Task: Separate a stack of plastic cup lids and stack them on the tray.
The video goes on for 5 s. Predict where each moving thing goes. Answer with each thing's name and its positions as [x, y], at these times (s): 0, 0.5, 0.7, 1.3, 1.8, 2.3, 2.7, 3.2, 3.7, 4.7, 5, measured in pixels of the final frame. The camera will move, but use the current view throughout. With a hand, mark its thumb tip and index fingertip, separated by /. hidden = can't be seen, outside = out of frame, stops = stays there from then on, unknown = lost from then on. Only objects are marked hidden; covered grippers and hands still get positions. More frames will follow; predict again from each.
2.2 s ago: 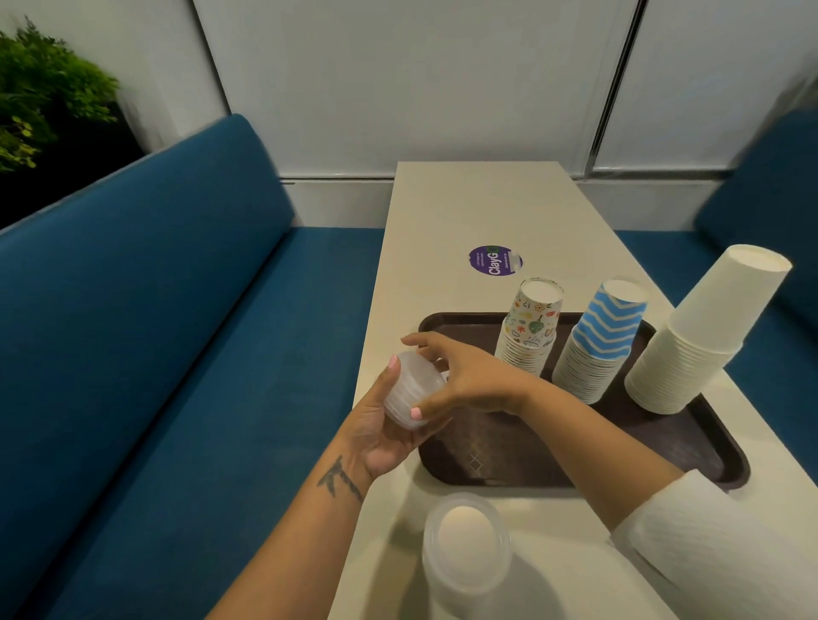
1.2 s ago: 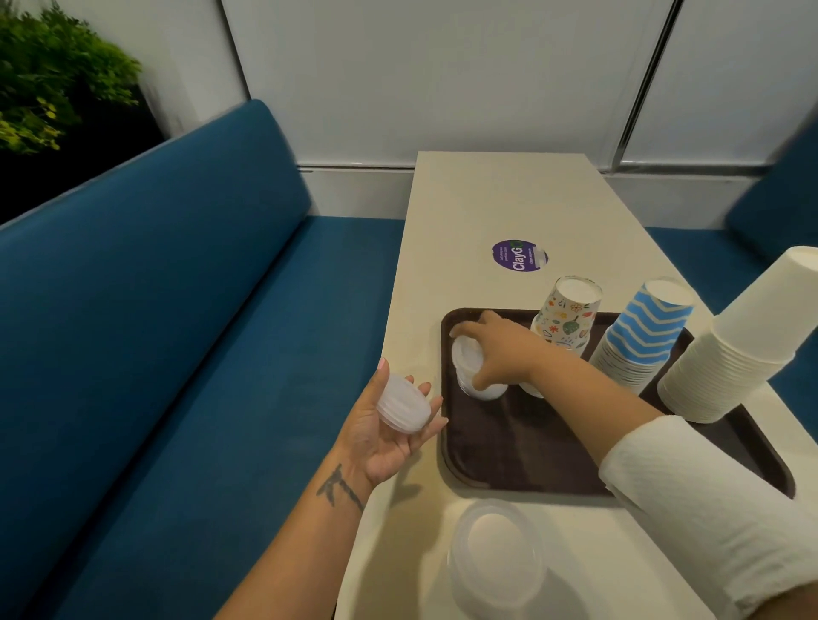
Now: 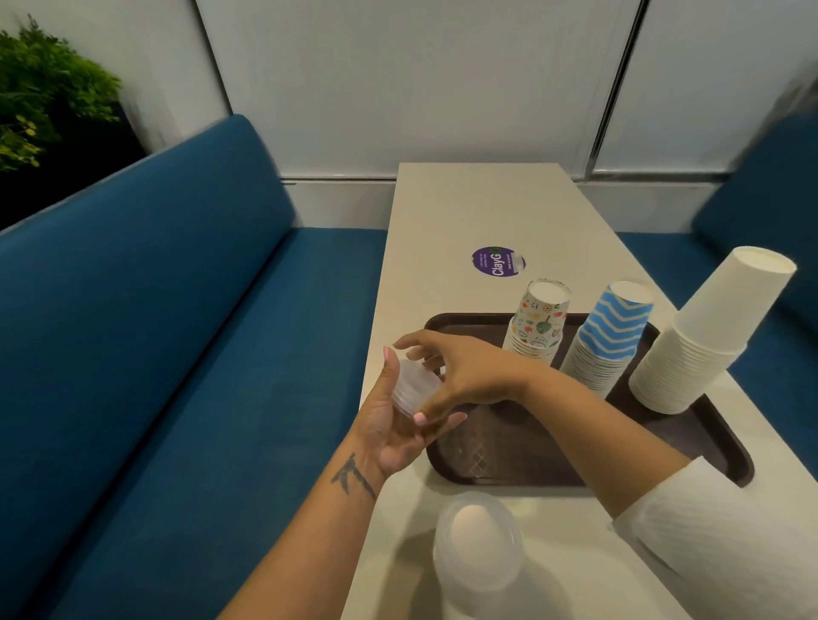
stack of translucent plastic lids: [414, 387] [415, 392] [408, 398] [386, 406] [391, 399] [416, 370] [452, 342] [455, 359] [467, 349] stops
stack of translucent plastic lids: [478, 546] [478, 546] [478, 546] [478, 546] [478, 546] [478, 546] [478, 546] [478, 546] [478, 546] [473, 539] [466, 529]
left hand: [399, 345]/[444, 358] [388, 346]/[447, 356] [381, 352]/[438, 371] [360, 361]/[411, 378] [363, 353]/[415, 372] [405, 323]/[449, 338] [374, 336]/[410, 355] [408, 357]/[416, 358] [408, 365]/[414, 358] outside/[419, 496] [485, 609]/[427, 477]
right hand: [407, 415]/[391, 344] [415, 396]/[401, 339] [423, 363]/[414, 310] [464, 383]/[436, 338] [428, 364]/[420, 312] [414, 404]/[390, 345] [461, 367]/[434, 317] [470, 379]/[438, 330] [438, 355]/[438, 312] outside/[472, 475] outside/[467, 470]

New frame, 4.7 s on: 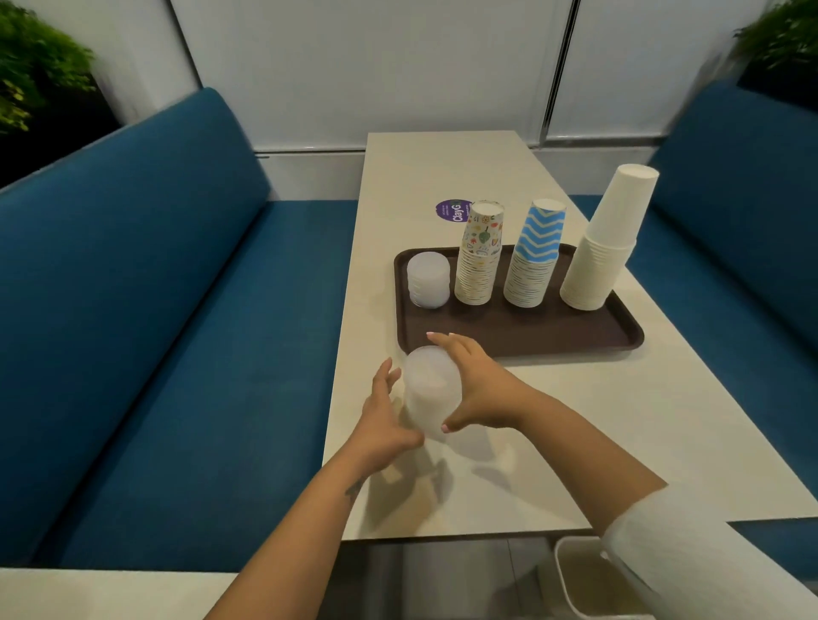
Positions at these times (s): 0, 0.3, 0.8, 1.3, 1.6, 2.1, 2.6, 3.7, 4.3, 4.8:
stack of translucent plastic lids: [432, 381] [427, 378] [429, 353] [409, 298] [388, 306] [370, 308] [385, 288] [365, 289] [373, 290] [377, 292]
left hand: [425, 437]/[391, 357] [441, 425]/[397, 345] [417, 396]/[393, 319] [386, 292]/[396, 287] [365, 280]/[397, 287] [351, 275]/[383, 285] [380, 261]/[401, 260] [351, 263]/[370, 264] [375, 262]/[392, 267] [344, 260]/[394, 265]
right hand: [440, 433]/[428, 333] [430, 428]/[425, 333] [438, 400]/[423, 308] [396, 343]/[401, 260] [375, 344]/[384, 267] [360, 299]/[370, 269] [380, 267]/[385, 247] [412, 276]/[423, 237] [371, 305]/[352, 257] [373, 295]/[354, 258]

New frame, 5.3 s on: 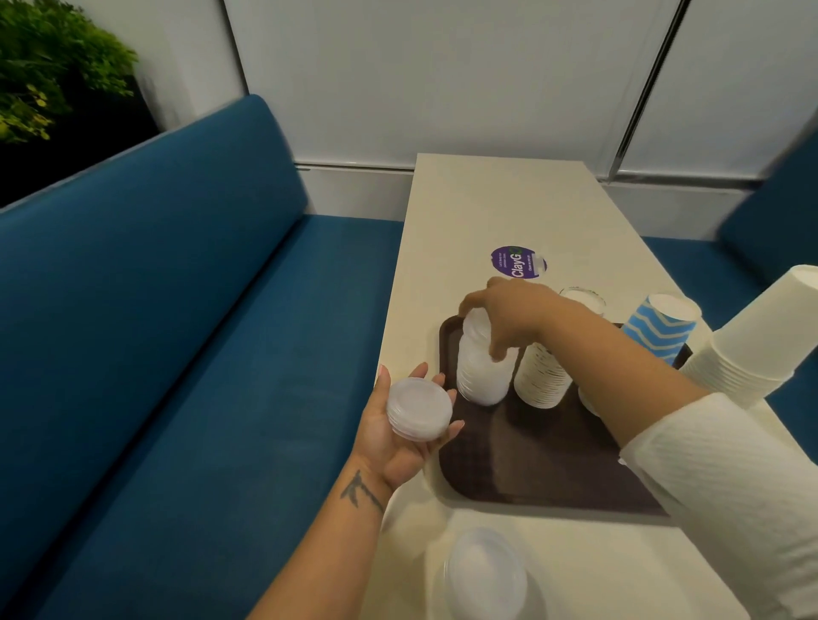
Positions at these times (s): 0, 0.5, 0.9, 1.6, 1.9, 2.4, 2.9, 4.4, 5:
stack of translucent plastic lids: [419, 409] [418, 401] [418, 399] [415, 380] [436, 342] [478, 321] [478, 338] [488, 332] [488, 332]
left hand: [389, 365]/[434, 366] [387, 357]/[434, 359] [389, 355]/[433, 357] [382, 338]/[427, 340] [419, 299]/[469, 301] [416, 308]/[432, 305] [512, 381]/[459, 319] [455, 361]/[435, 324] [435, 478]/[439, 458]
right hand: [490, 357]/[458, 309] [489, 375]/[457, 329] [488, 373]/[453, 325] [449, 317]/[443, 278] [437, 381]/[406, 290] [484, 356]/[456, 291] [493, 364]/[458, 303] [477, 340]/[470, 299] outside/[463, 485]

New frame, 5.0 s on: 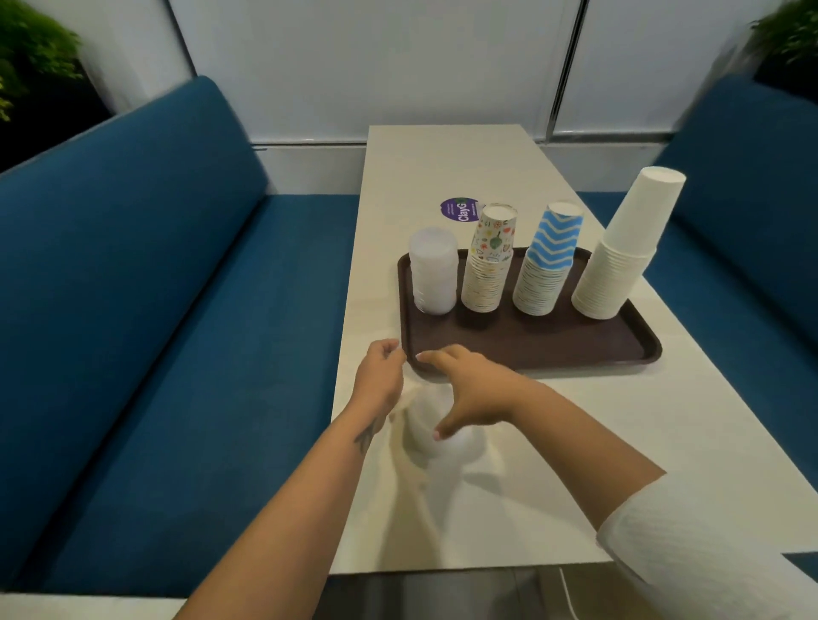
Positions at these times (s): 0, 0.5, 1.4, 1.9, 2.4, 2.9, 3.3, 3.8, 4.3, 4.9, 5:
stack of translucent plastic lids: [433, 418] [428, 427] [448, 384] [444, 411] [456, 396] [412, 327] [408, 305] [393, 290] [377, 288] [387, 271] [388, 271]
left hand: [397, 349]/[400, 340] [404, 404]/[421, 420] [411, 389]/[413, 392] [428, 390]/[438, 406] [423, 386]/[434, 404] [409, 303]/[436, 317] [403, 274]/[430, 294] [386, 250]/[420, 276] [369, 249]/[398, 274] [381, 233]/[405, 254] [381, 233]/[406, 253]
right hand: [433, 436]/[418, 351] [436, 464]/[420, 375] [449, 418]/[440, 348] [450, 442]/[438, 372] [455, 432]/[449, 365] [399, 362]/[401, 295] [398, 319]/[396, 268] [410, 245]/[405, 201] [431, 258]/[404, 212] stops

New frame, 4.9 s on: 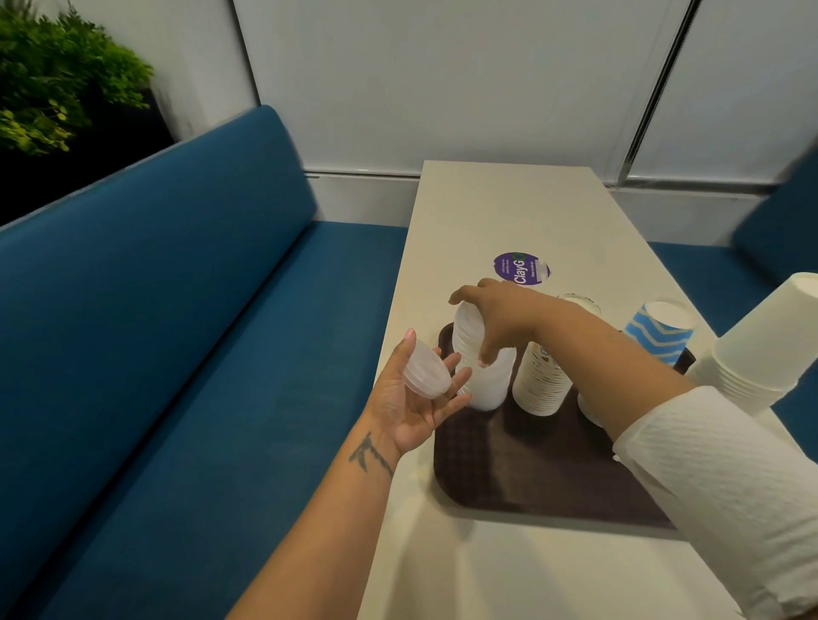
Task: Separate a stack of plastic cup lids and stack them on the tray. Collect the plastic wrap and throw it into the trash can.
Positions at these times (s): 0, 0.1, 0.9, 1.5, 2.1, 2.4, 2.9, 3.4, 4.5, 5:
stack of translucent plastic lids: [426, 369] [426, 369] [426, 372] [423, 368] [405, 355] [424, 294] [460, 294] [469, 317] [471, 324] [471, 324]
left hand: [422, 332]/[449, 347] [422, 331]/[451, 347] [422, 334]/[453, 356] [418, 328]/[449, 350] [395, 312]/[429, 333] [397, 250]/[437, 265] [386, 273]/[430, 292] [439, 306]/[457, 318] [434, 308]/[434, 296] [402, 328]/[367, 300]
right hand: [478, 364]/[448, 297] [477, 361]/[447, 295] [479, 371]/[451, 291] [478, 371]/[456, 290] [467, 360]/[453, 266] [411, 330]/[394, 241] [458, 334]/[433, 267] [476, 348]/[448, 289] [451, 302]/[455, 266] [417, 314]/[428, 251]

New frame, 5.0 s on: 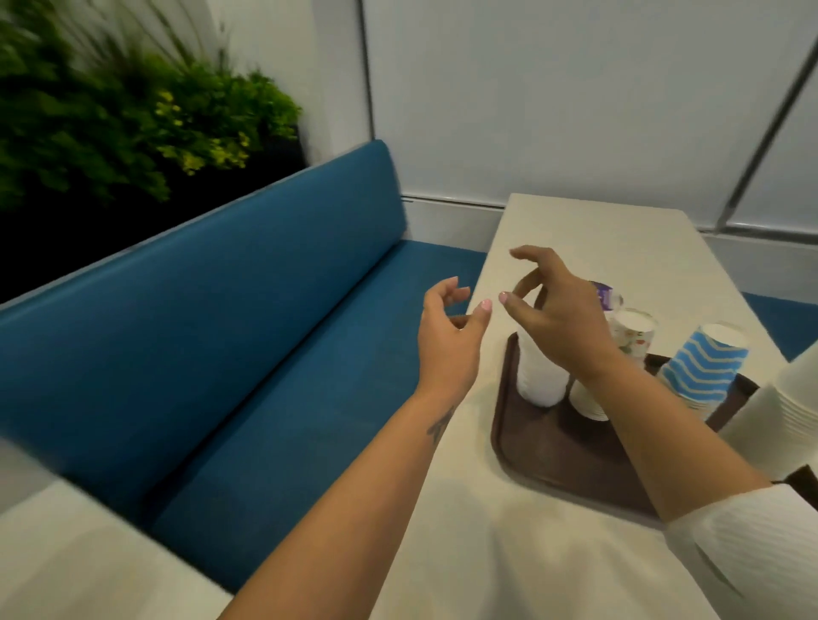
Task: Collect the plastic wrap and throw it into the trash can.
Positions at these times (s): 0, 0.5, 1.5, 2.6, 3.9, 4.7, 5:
left hand: [486, 300]/[462, 280] [258, 469]/[239, 444] outside outside outside outside outside
right hand: [498, 293]/[511, 249] [282, 452]/[276, 418] outside outside outside outside outside

